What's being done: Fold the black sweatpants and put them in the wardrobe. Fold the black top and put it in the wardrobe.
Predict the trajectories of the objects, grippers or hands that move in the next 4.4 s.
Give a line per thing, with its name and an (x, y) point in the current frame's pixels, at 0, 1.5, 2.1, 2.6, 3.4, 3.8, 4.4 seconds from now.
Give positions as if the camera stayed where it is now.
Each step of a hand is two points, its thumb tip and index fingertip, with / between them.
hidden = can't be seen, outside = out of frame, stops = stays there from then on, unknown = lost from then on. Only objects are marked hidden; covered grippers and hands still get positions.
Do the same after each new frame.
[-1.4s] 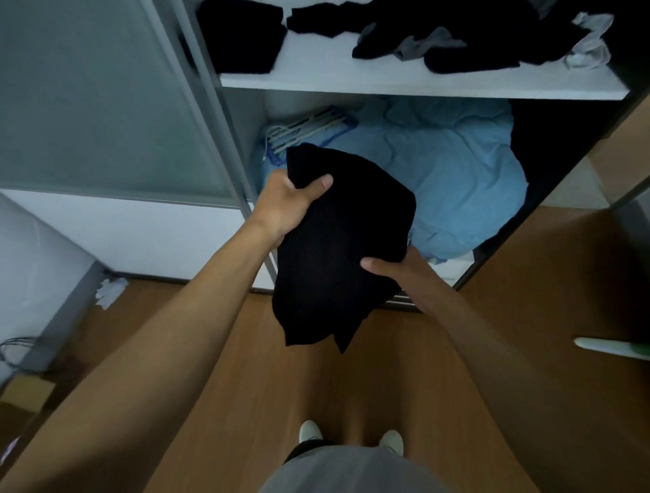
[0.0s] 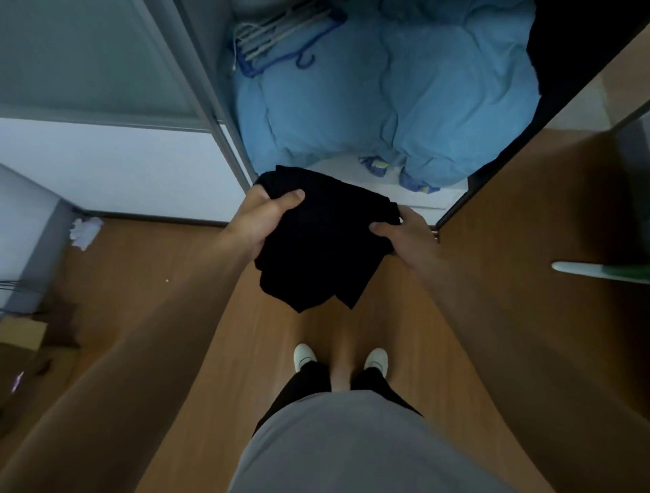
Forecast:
black sweatpants: (323, 236) outside outside outside outside outside outside
left hand: (305, 192)/(301, 182) outside outside outside outside outside outside
right hand: (367, 226)/(375, 209) outside outside outside outside outside outside

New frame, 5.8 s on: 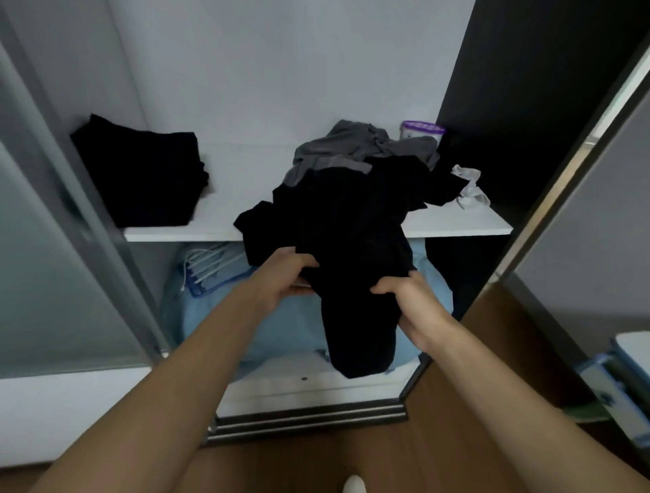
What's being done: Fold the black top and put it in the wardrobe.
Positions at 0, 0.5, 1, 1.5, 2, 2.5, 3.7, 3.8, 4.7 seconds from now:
black top: (350, 254) (328, 355) (367, 364) (346, 342) (321, 362) (355, 341) (400, 451) (417, 473) outside
left hand: (320, 264)/(325, 256) (283, 360)/(296, 377) (360, 456)/(360, 435) (297, 285)/(308, 311) (326, 280)/(322, 308) (306, 437)/(304, 418) (351, 433)/(369, 454) (364, 431)/(368, 463) (343, 424)/(335, 432)
right hand: (370, 291)/(369, 266) (325, 369)/(322, 337) (391, 265)/(372, 254) (429, 307)/(428, 319) (377, 398)/(370, 299) (387, 269)/(393, 267) (435, 424)/(419, 415) (464, 429)/(450, 429) (383, 460)/(369, 444)

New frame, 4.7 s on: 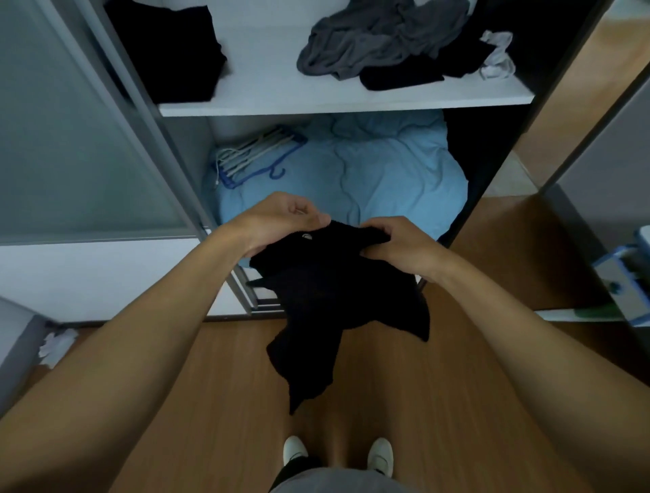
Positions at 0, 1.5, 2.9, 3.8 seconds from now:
black top: (330, 285) (320, 309) (352, 336) (342, 341)
left hand: (328, 219)/(323, 227) (270, 268)/(255, 278) (349, 289)/(349, 304) (341, 295)/(343, 288)
right hand: (361, 252)/(351, 240) (378, 282)/(372, 286) (360, 287)/(361, 300) (356, 305)/(360, 294)

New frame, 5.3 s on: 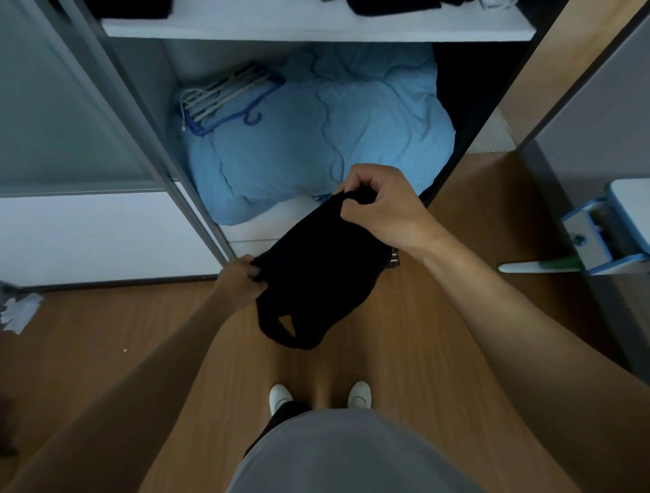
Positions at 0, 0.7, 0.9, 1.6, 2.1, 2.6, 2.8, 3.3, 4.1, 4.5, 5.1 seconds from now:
black top: (323, 266) (303, 267) (295, 257) (324, 291) (332, 311) (340, 291) (345, 287) (353, 269) (330, 253) (344, 242) (331, 269)
left hand: (259, 287)/(254, 296) (203, 256)/(215, 254) (203, 238)/(217, 232) (227, 239)/(242, 230) (277, 239)/(285, 230) (302, 257)/(318, 263) (307, 248)/(330, 253) (326, 243)/(334, 262) (309, 194)/(324, 202) (314, 198)/(328, 209) (315, 174)/(327, 191)
right hand: (349, 206)/(353, 208) (374, 201)/(349, 194) (375, 213)/(342, 212) (337, 263)/(320, 271) (342, 278)/(310, 288) (349, 263)/(312, 252) (348, 254)/(313, 240) (354, 221)/(338, 214) (362, 226)/(350, 258) (406, 184)/(383, 187) (330, 244)/(329, 232)

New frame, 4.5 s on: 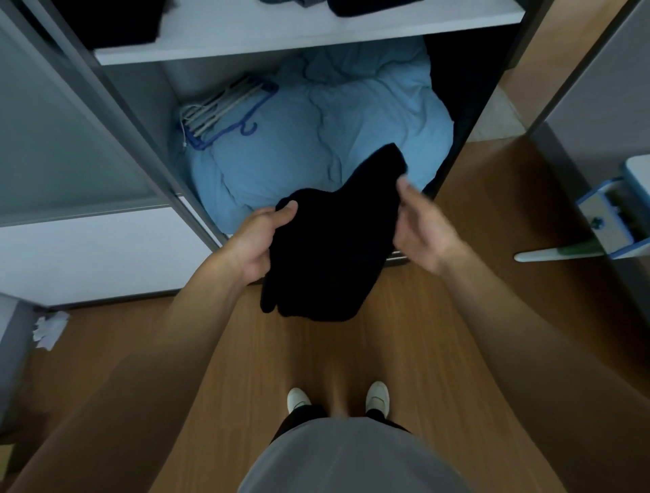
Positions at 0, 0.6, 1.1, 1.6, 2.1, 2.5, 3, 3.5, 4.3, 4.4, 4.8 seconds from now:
black top: (333, 246) (323, 273) (331, 253) (342, 280) (325, 270) (317, 278) (311, 271) (334, 269) (283, 232) (284, 235) (273, 256)
left hand: (299, 205)/(314, 214) (299, 181)/(313, 197) (298, 212)/(312, 220) (290, 217)/(304, 220) (287, 232)/(288, 224) (280, 232)/(288, 229) (288, 231)/(293, 238) (295, 259)/(282, 220) (197, 181)/(206, 186) (192, 175)/(204, 178) (221, 256)/(237, 254)
right hand: (391, 184)/(370, 188) (317, 249)/(318, 237) (341, 247)/(337, 227) (352, 241)/(353, 236) (364, 253)/(362, 249) (358, 245)/(363, 201) (331, 262)/(339, 262) (332, 241)/(360, 248) (336, 177)/(336, 182) (347, 161)/(329, 165) (286, 208)/(278, 211)

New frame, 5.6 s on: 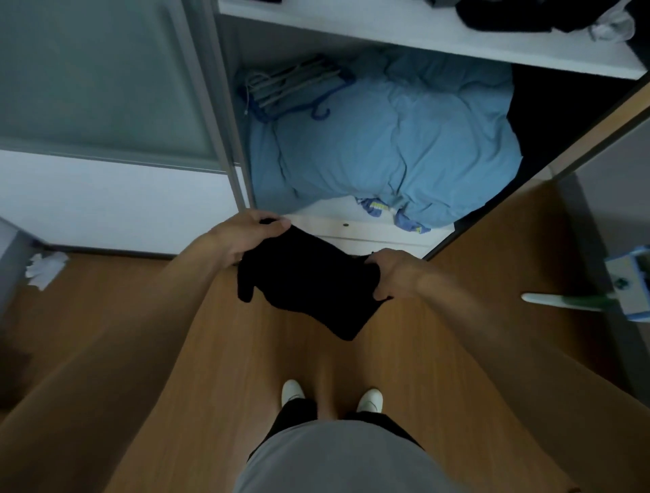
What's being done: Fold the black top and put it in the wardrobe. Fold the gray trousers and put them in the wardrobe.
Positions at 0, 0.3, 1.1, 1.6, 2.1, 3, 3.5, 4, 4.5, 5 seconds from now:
black top: (313, 276) (343, 246) outside outside outside outside stops
left hand: (296, 223)/(293, 224) (281, 257)/(281, 244) outside outside outside outside outside outside outside outside
right hand: (371, 297)/(364, 270) (405, 228)/(394, 229) outside outside outside (485, 4)/outside outside outside outside outside

